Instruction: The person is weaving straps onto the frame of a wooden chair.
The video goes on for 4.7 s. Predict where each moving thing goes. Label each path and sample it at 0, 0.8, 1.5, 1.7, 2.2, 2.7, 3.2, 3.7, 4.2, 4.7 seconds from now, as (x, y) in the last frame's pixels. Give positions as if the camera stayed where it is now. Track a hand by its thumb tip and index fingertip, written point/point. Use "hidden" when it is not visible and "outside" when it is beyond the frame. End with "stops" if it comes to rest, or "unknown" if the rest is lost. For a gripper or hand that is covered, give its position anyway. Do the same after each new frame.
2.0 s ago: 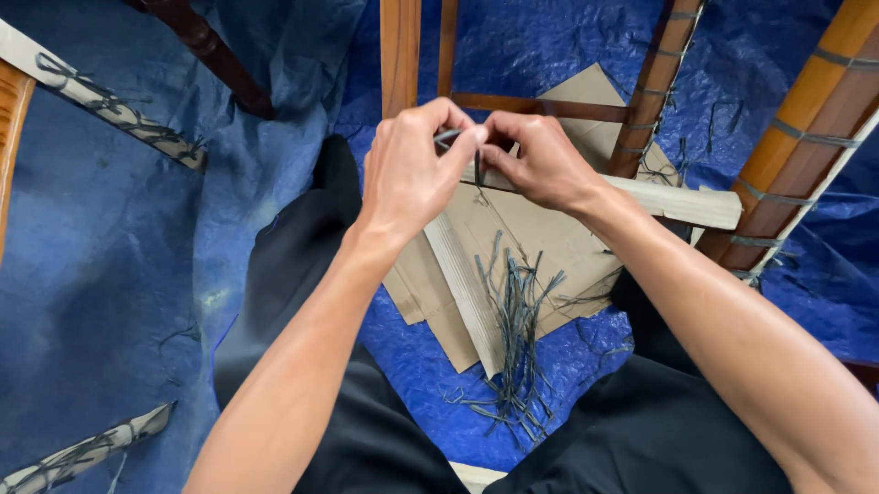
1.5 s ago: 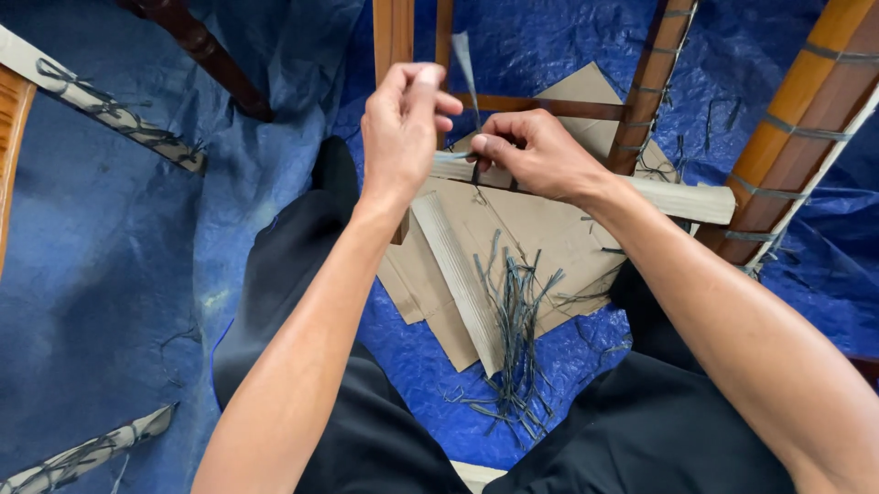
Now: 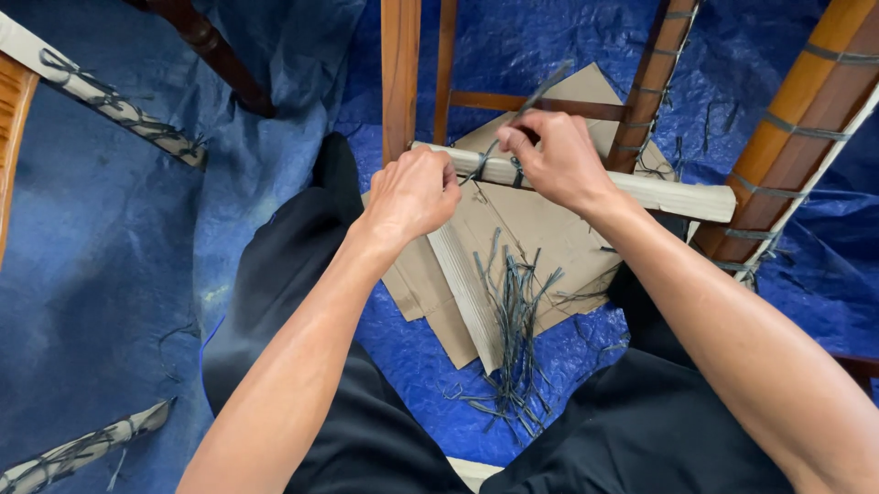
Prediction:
left hand: (448, 181)/(443, 185) (442, 191)/(450, 192) (486, 127)/(476, 136) (486, 114)/(475, 122) (475, 167)/(473, 158) (471, 152)/(467, 152) (474, 151)/(471, 149) (465, 167)/(458, 163) (462, 180)/(455, 176) (458, 192)/(454, 185)
right hand: (500, 133)/(503, 139) (484, 139)/(495, 141) (483, 152)/(478, 154) (483, 148)/(478, 152) (484, 158)/(479, 156) (498, 158)/(496, 141) (499, 157)/(498, 142) (501, 134)/(511, 132) (503, 131)/(514, 132) (506, 124)/(514, 127)

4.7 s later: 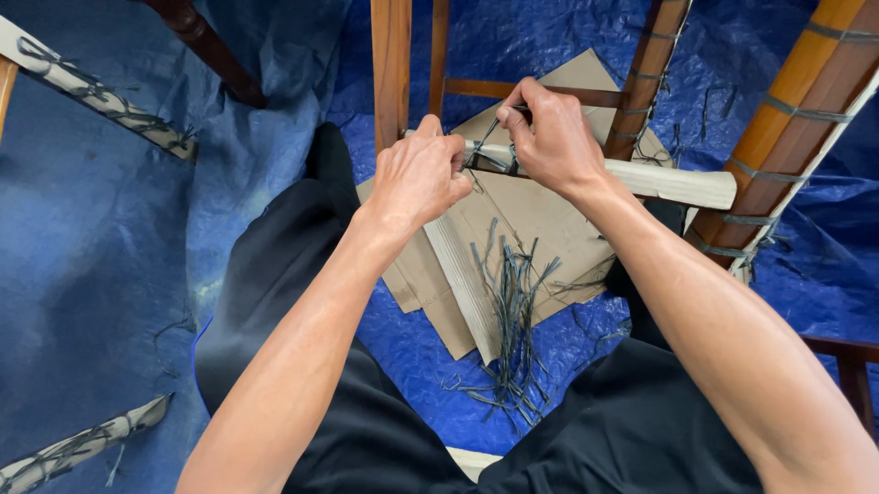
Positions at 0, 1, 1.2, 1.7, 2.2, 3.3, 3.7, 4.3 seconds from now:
gray plastic strap: hidden hidden (502, 282) (469, 213) (438, 145) (445, 102) (447, 134) (451, 103)
left hand: (452, 180)/(447, 173) (417, 129)/(412, 116) (422, 127)/(420, 114) (396, 106)/(406, 102) (437, 127)/(426, 122) (442, 136)/(448, 123) (442, 126)/(444, 123) (447, 113)/(434, 121)
right hand: (501, 109)/(509, 112) (495, 284)/(500, 284) (491, 293)/(499, 293) (469, 221)/(464, 221) (435, 166)/(431, 152) (456, 50)/(446, 76) (498, 106)/(486, 113) (435, 136)/(437, 123)

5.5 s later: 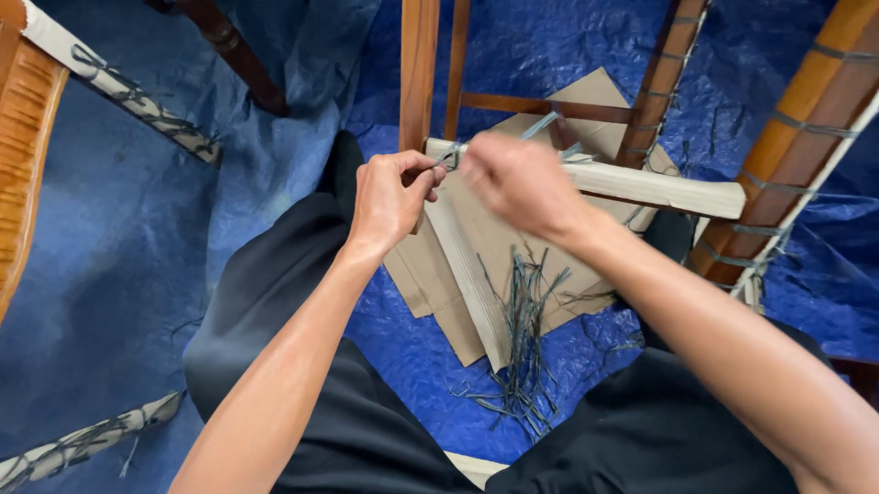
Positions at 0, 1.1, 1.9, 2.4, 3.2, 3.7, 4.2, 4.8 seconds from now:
left hand: (441, 169)/(441, 173) (437, 166)/(429, 167) (437, 158)/(444, 132) (449, 151)/(458, 149) (452, 147)/(443, 146) (442, 180)/(428, 188) (445, 181)/(431, 189) (436, 192)/(433, 196)
right hand: (458, 176)/(474, 177) (460, 134)/(458, 135) (455, 150)/(465, 158) (471, 154)/(465, 142) (468, 145)/(466, 135) (478, 114)/(499, 114) (452, 139)/(459, 142) (462, 131)/(469, 130)

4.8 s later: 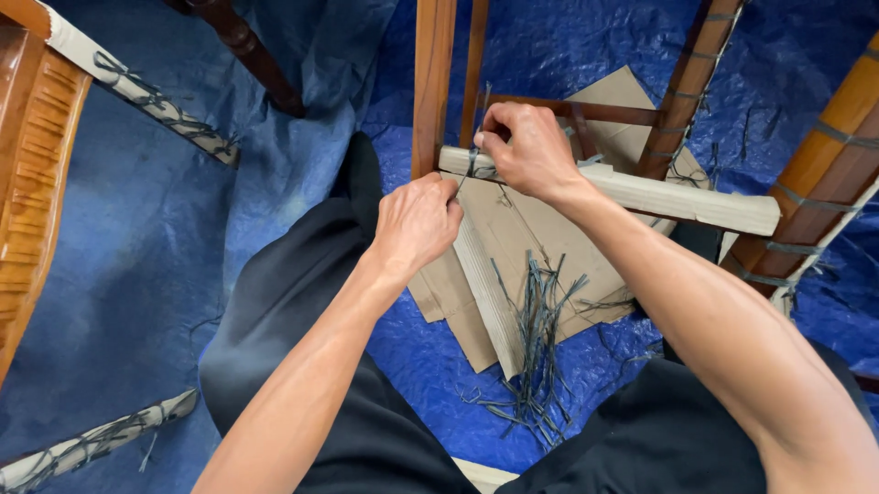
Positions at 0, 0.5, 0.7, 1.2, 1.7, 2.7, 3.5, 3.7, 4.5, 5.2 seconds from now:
gray plastic strap: (471, 161) (471, 152) (466, 154) (467, 144) (462, 164) (467, 161) (470, 160) (471, 158) (467, 158) (450, 137)
left hand: (449, 198)/(446, 202) (455, 163)/(442, 173) (462, 140)/(445, 151) (444, 107)/(446, 108) (462, 159)/(462, 132) (461, 156)/(450, 134) (458, 161)/(454, 157) (455, 166)/(451, 161) (453, 173)/(449, 166) (301, 69)/(314, 83)
right hand: (478, 137)/(486, 135) (473, 134)/(476, 139) (463, 144)/(469, 146) (463, 146)/(464, 156) (465, 155)/(465, 156) (468, 158)/(476, 144) (482, 144)/(489, 136) (485, 136)/(493, 131) (509, 112)/(522, 97) (549, 315)/(556, 319)

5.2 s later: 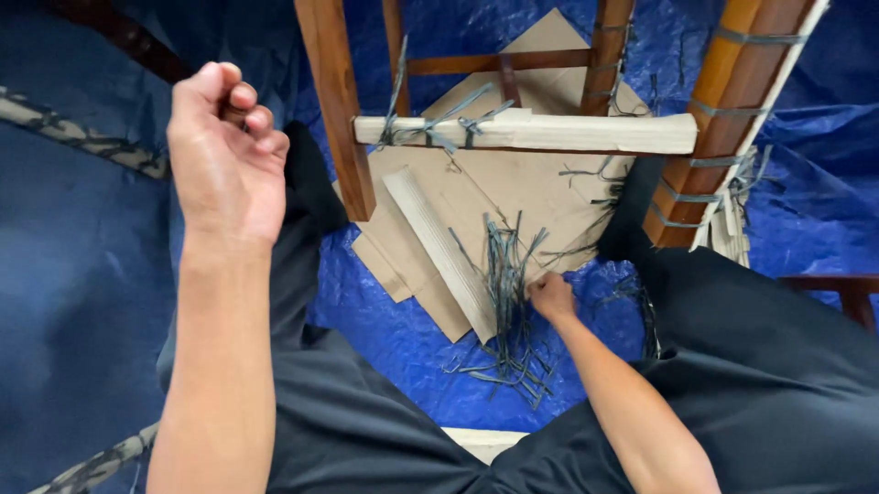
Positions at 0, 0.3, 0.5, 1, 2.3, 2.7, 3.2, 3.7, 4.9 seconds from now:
gray plastic strap: hidden hidden (521, 282) (529, 257) (551, 134) (546, 82) (555, 130) (567, 100) (544, 137)
left hand: (204, 66)/(222, 79) (273, 59)/(288, 70) (284, 58)/(298, 68) (306, 58)/(319, 67) (539, 127)/(532, 100) (559, 93)/(537, 90) (573, 91)/(564, 84) (567, 105)/(567, 92) (565, 100)/(555, 93)
right hand: (529, 281)/(536, 284) (519, 294)/(529, 293) (521, 290)/(528, 288) (529, 270)/(531, 271) (563, 128)/(552, 119) (568, 121)/(563, 122) (556, 156)/(538, 155) (587, 86)/(586, 109) (531, 174)/(570, 127)

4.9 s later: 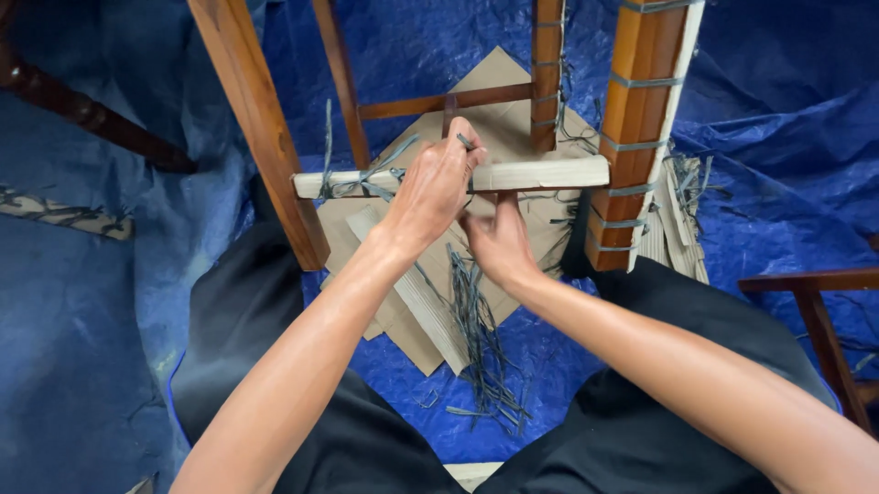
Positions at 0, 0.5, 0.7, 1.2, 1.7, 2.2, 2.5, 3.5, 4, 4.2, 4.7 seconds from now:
gray plastic strap: (470, 182) (483, 181) (482, 181) (473, 179) (461, 199) (486, 182) (480, 177) (475, 167) (468, 167) (471, 163) (470, 181)
left hand: (480, 151)/(469, 146) (486, 151)/(470, 149) (484, 167)/(467, 169) (473, 198)/(459, 209) (472, 206)/(454, 213) (468, 228)/(459, 205) (468, 181)/(461, 157) (462, 172)/(447, 151) (455, 110)/(441, 105) (424, 92)/(424, 86) (467, 183)/(461, 148)
right hand: (466, 215)/(497, 167) (478, 214)/(473, 227) (475, 228)/(476, 238) (469, 255)/(467, 253) (471, 196)/(462, 186) (481, 141)/(485, 152) (477, 139)/(482, 147) (476, 158)/(473, 159) (476, 181)/(467, 177) (470, 168)/(470, 178) (481, 177)/(476, 169)

